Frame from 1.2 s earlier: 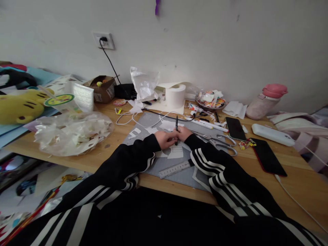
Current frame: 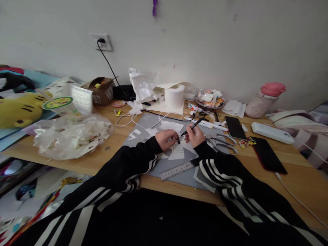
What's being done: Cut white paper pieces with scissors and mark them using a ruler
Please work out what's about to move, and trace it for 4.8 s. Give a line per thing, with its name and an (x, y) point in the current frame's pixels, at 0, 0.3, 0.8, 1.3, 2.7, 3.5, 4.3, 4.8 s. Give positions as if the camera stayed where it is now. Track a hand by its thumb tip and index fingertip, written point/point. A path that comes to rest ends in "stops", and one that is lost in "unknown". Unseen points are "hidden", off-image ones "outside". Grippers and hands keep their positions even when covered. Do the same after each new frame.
black pen: (193, 127) (200, 133) (200, 138) (198, 139) (193, 144) (196, 130) (178, 128) (178, 128)
right hand: (185, 126)/(186, 128) (193, 134)/(193, 136) (192, 140)/(192, 142) (190, 142)/(190, 142) (187, 146)/(184, 145) (191, 132)/(189, 135) (171, 132)/(173, 132) (171, 132)/(173, 132)

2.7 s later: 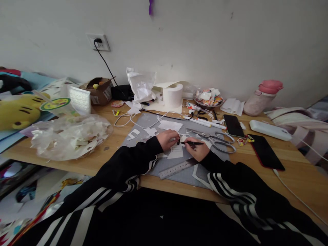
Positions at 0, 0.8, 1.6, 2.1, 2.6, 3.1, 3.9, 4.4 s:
black pen: (192, 143) (195, 129) (177, 127) (177, 127) (177, 127) (177, 127) (198, 128) (197, 133)
small black pen cap: (178, 141) (179, 141) (178, 142) (178, 141) (178, 141) (178, 141) (178, 140) (172, 135)
left hand: (178, 141)/(178, 142) (176, 140)/(177, 142) (172, 142)/(178, 142) (172, 142)/(178, 142) (172, 142)/(178, 142) (172, 141)/(178, 142) (175, 139)/(175, 139) (170, 132)/(173, 131)
right hand: (186, 145)/(183, 144) (189, 131)/(188, 134) (170, 131)/(172, 131) (170, 132)/(172, 131) (171, 132)/(172, 131) (170, 130)/(172, 130) (191, 128)/(190, 131) (190, 133)/(188, 135)

